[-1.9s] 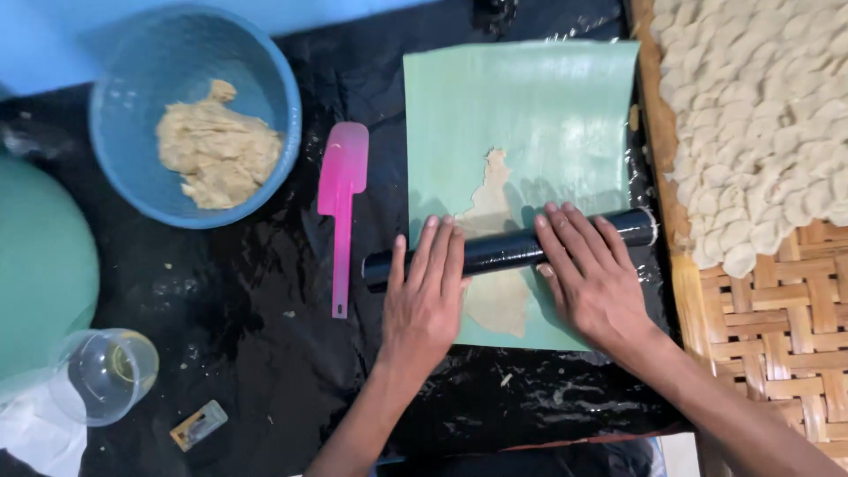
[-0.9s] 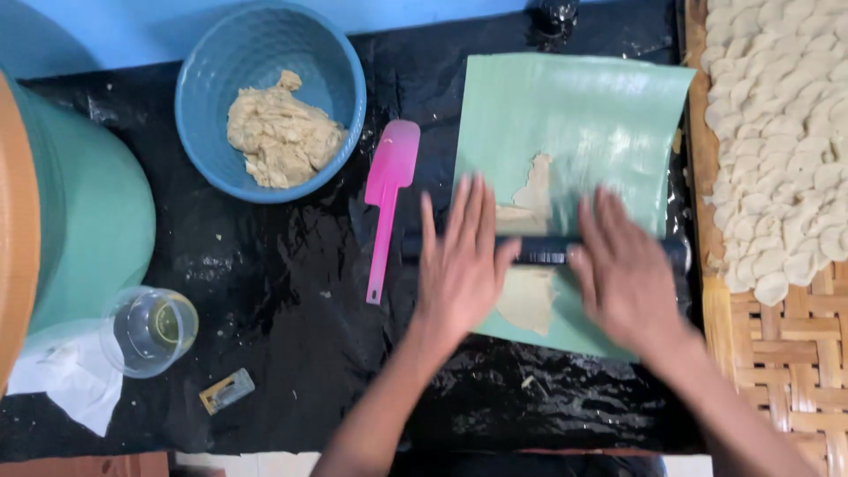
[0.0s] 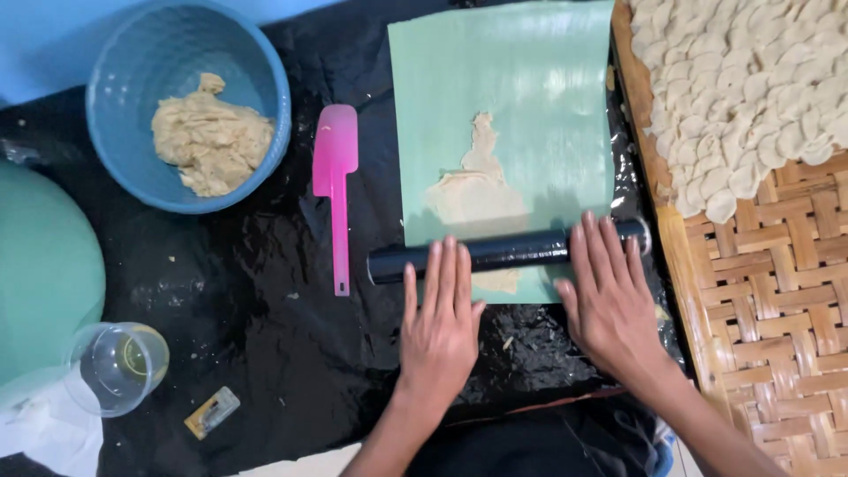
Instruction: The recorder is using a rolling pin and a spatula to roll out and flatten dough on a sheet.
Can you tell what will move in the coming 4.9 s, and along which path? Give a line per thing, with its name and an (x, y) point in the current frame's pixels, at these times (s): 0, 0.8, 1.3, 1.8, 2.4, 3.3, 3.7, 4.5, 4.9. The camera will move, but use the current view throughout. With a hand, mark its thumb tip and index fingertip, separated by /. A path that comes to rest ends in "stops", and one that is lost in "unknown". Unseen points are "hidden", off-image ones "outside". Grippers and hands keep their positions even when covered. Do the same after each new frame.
black rolling pin: (509, 252) (521, 276) (502, 202) (513, 264) (526, 285) (507, 247) (488, 210) (473, 193) (478, 193)
left hand: (483, 305)/(457, 250) (476, 306)/(474, 263) (467, 155)/(422, 114) (493, 276)/(447, 228) (504, 300)/(465, 247) (476, 284)/(454, 242) (450, 199)/(410, 154) (443, 215)/(407, 184) (458, 216)/(414, 180)
right hand: (561, 279)/(582, 224) (555, 292)/(561, 240) (513, 138)/(530, 81) (541, 256)/(560, 197) (564, 342)/(559, 317) (549, 261)/(539, 210) (499, 186)/(496, 128) (468, 115)/(479, 54) (471, 115)/(483, 58)

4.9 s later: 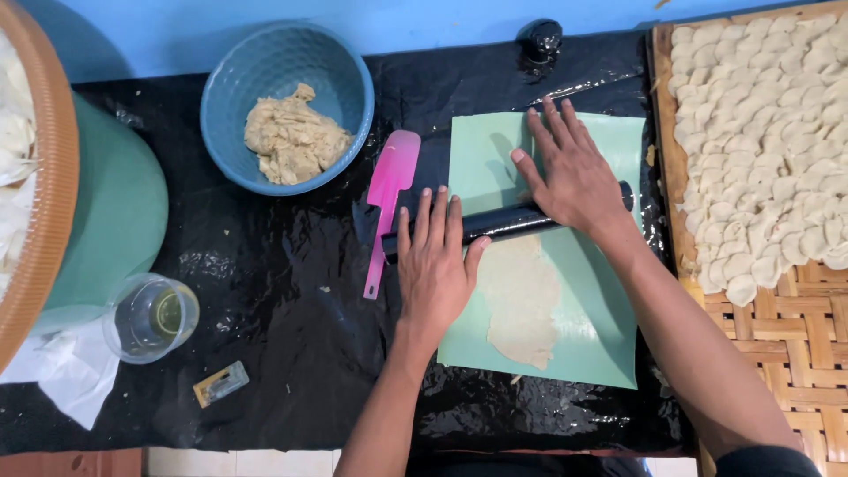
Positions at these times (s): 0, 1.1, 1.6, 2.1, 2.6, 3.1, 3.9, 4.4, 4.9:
black rolling pin: (507, 223) (521, 272) (520, 202) (509, 184) (489, 140) (459, 171) (518, 229) (520, 229) (538, 260)
left hand: (486, 238)/(454, 199) (492, 299)/(482, 259) (496, 165)/(471, 116) (484, 172)/(469, 154) (470, 192)/(451, 180) (452, 197)/(443, 201) (498, 264)/(482, 229) (505, 258)/(495, 215) (541, 329)/(507, 259)
right hand: (516, 155)/(535, 111) (554, 277)/(563, 237) (542, 152)/(553, 103) (554, 93)/(566, 78) (607, 134)/(599, 131) (545, 202)/(540, 192) (560, 285)/(549, 254) (558, 183)/(564, 150) (582, 265)/(601, 210)

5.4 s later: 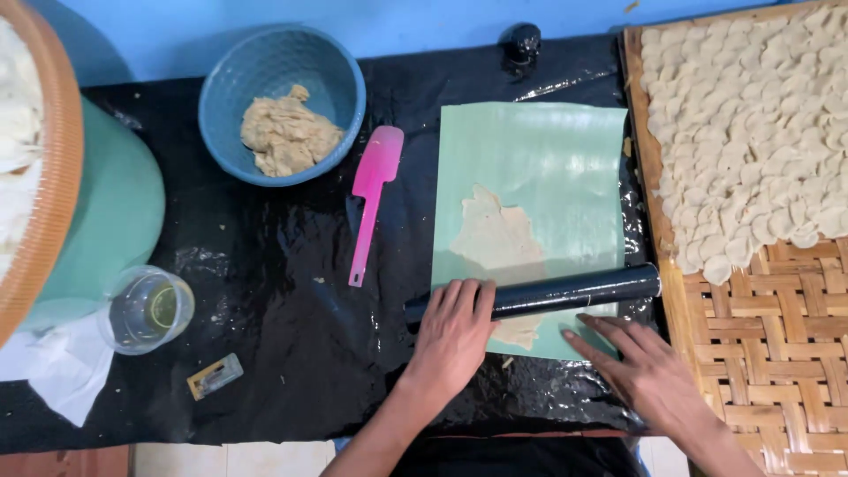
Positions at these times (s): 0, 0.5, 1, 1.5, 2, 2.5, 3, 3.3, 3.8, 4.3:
black rolling pin: (533, 297) (500, 203) (509, 220) (528, 283) (523, 289) (526, 295) (526, 295) (524, 292) (502, 244) (498, 185)
left hand: (494, 327)/(488, 284) (467, 233)/(459, 196) (483, 218)/(453, 171) (497, 335)/(484, 298) (468, 315)/(460, 282) (491, 300)/(484, 272) (497, 316)/(494, 277) (486, 313)/(501, 273) (489, 255)/(463, 200) (483, 139)/(453, 94)
right hand: (590, 370)/(568, 324) (570, 194)/(571, 173) (541, 191)/(556, 142) (561, 333)/(583, 275) (556, 335)/(576, 284) (557, 341)/(574, 288) outside (660, 316)/(674, 291) (544, 250)/(567, 197) (537, 130)/(568, 85)

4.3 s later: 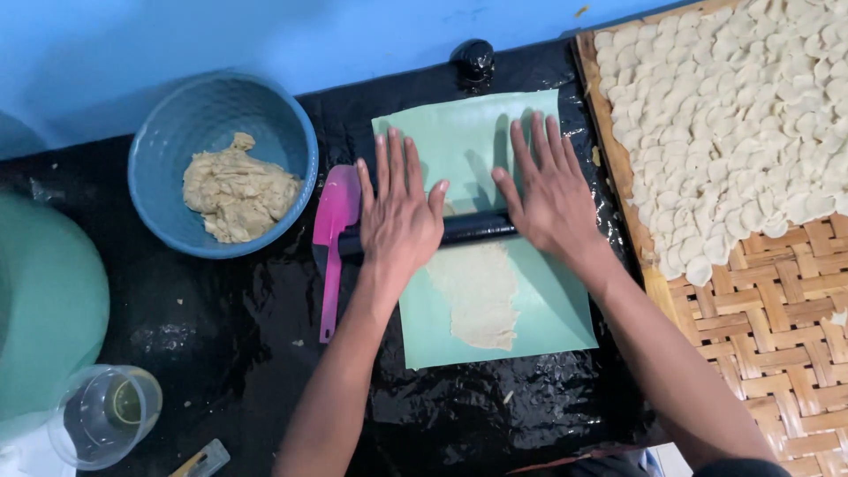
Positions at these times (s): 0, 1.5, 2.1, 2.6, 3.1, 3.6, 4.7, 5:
black rolling pin: (466, 228) (486, 302) (475, 235) (465, 267) (454, 208) (431, 198) (436, 218) (448, 211)
left hand: (443, 183)/(404, 139) (452, 329)/(453, 291) (453, 202)/(415, 158) (462, 275)/(416, 221) (436, 200)/(407, 170) (428, 236)/(405, 198) (435, 248)/(411, 218) (428, 242)/(412, 204)
right hand: (497, 168)/(521, 116) (646, 312)/(665, 274) (501, 179)/(510, 127) (500, 249)/(520, 188) (487, 114)/(507, 76) (491, 180)/(490, 149) (492, 274)/(506, 267) (532, 201)/(535, 192)

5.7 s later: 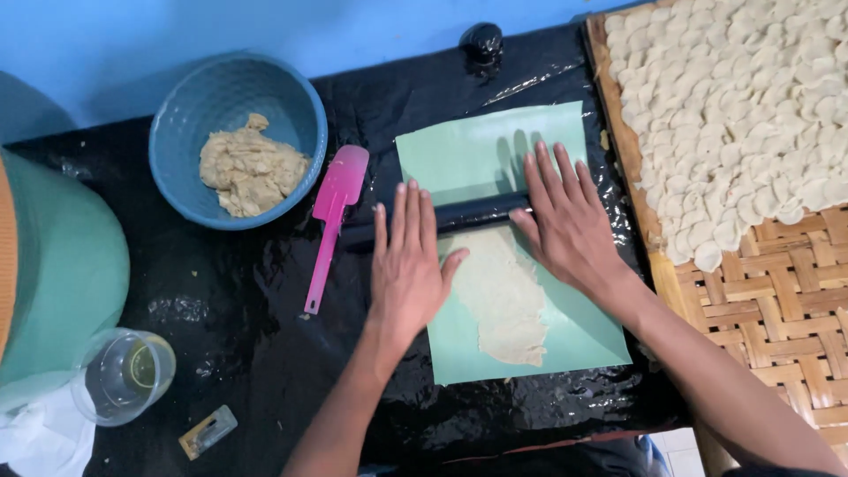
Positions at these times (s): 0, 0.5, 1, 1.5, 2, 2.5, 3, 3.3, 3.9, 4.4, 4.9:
black rolling pin: (464, 216) (475, 277) (465, 200) (474, 232) (475, 273) (469, 247) (469, 256) (480, 286) (475, 239) (451, 214) (452, 225)
pink spatula: (334, 217) (334, 217) (334, 217) (334, 217) (334, 217) (334, 217) (334, 217) (334, 217) (334, 217) (334, 217) (337, 243)
left hand: (466, 249)/(420, 192) (459, 326)/(442, 282) (435, 232)/(425, 190) (440, 274)/(434, 229) (443, 310)/(435, 282) (439, 271)/(429, 240) (441, 291)/(427, 253) (449, 318)/(439, 282) (456, 231)/(418, 187) (375, 249)/(347, 225) (350, 302)/(333, 288)
right hand: (516, 212)/(532, 156) (545, 325)/(552, 267) (512, 166)/(525, 129) (538, 233)/(545, 178) (546, 272)/(546, 244) (527, 227)/(528, 213) (527, 228)/(533, 209) (533, 271)/(537, 250) (509, 194)/(509, 147) (507, 118)/(508, 109) (496, 153)/(512, 121)

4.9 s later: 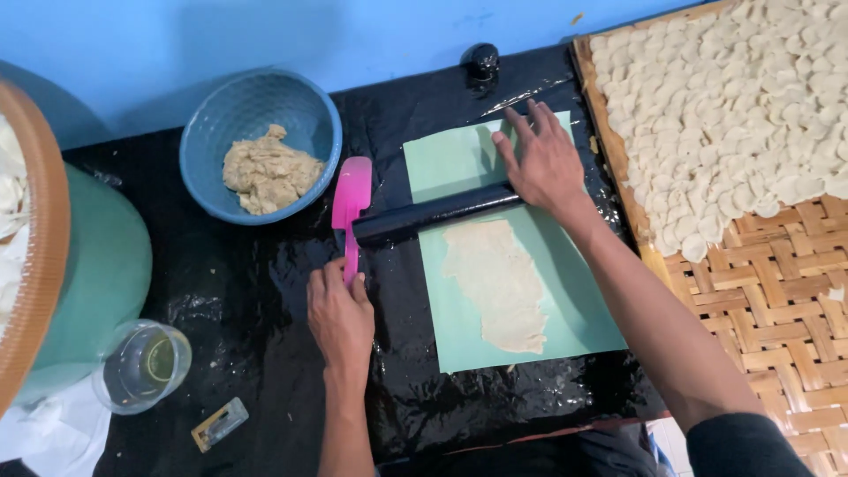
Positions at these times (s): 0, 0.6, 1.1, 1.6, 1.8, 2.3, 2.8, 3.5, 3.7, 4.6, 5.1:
left hand: (360, 277)/(345, 263) (363, 285)/(338, 273) (345, 291)/(338, 293) (346, 283)/(339, 283) (343, 288)/(333, 291) (327, 294)/(324, 292) (338, 288)/(332, 284) (312, 276)/(323, 294) (332, 274)/(332, 277) (332, 280)/(331, 274) (336, 271)/(335, 280)
right hand: (498, 136)/(513, 108) (498, 134)/(512, 108) (497, 127)/(510, 105) (494, 130)/(511, 109) (492, 128)/(510, 109) (495, 120)/(513, 105) stops

